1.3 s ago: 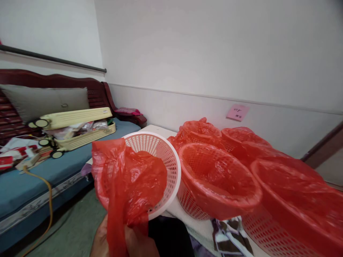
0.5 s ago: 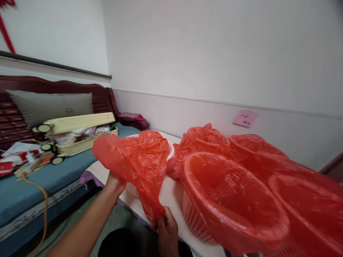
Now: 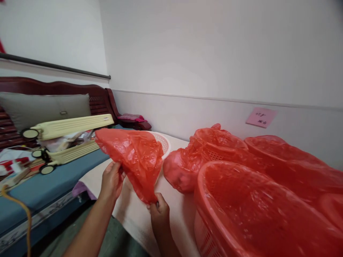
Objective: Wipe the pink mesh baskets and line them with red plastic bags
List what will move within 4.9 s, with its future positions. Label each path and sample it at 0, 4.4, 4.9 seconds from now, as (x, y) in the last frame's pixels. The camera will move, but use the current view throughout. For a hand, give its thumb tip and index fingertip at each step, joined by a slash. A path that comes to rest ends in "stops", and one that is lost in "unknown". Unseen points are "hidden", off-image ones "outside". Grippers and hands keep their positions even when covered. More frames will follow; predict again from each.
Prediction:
crumpled red plastic bag: (137, 157) (126, 216) (116, 218)
left hand: (126, 159)/(124, 161) (128, 197)/(130, 199) (119, 195)/(122, 195)
right hand: (151, 200)/(150, 202) (157, 218)/(153, 215) (161, 213)/(161, 206)

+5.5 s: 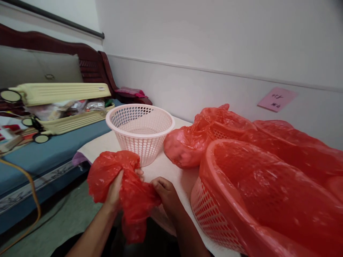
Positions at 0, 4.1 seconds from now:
crumpled red plastic bag: (124, 187) (165, 178)
left hand: (129, 169)/(138, 172) (165, 189)/(165, 185)
right hand: (153, 183)/(153, 189) (176, 168)/(179, 164)

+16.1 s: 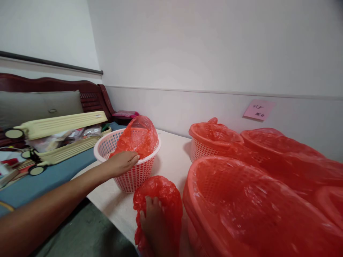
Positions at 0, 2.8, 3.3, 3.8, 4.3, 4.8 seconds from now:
left hand: (141, 156)/(136, 164) (134, 144)/(130, 143) (125, 133)/(125, 134) (141, 165)/(136, 164) (139, 163)/(134, 165) (138, 162)/(134, 164)

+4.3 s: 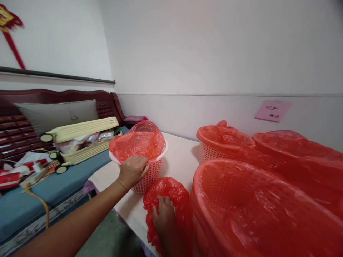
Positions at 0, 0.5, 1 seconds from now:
crumpled red plastic bag: (168, 202) (170, 206) (175, 199)
right hand: (158, 208)/(157, 199) (150, 209)/(145, 206) (150, 220)/(148, 212)

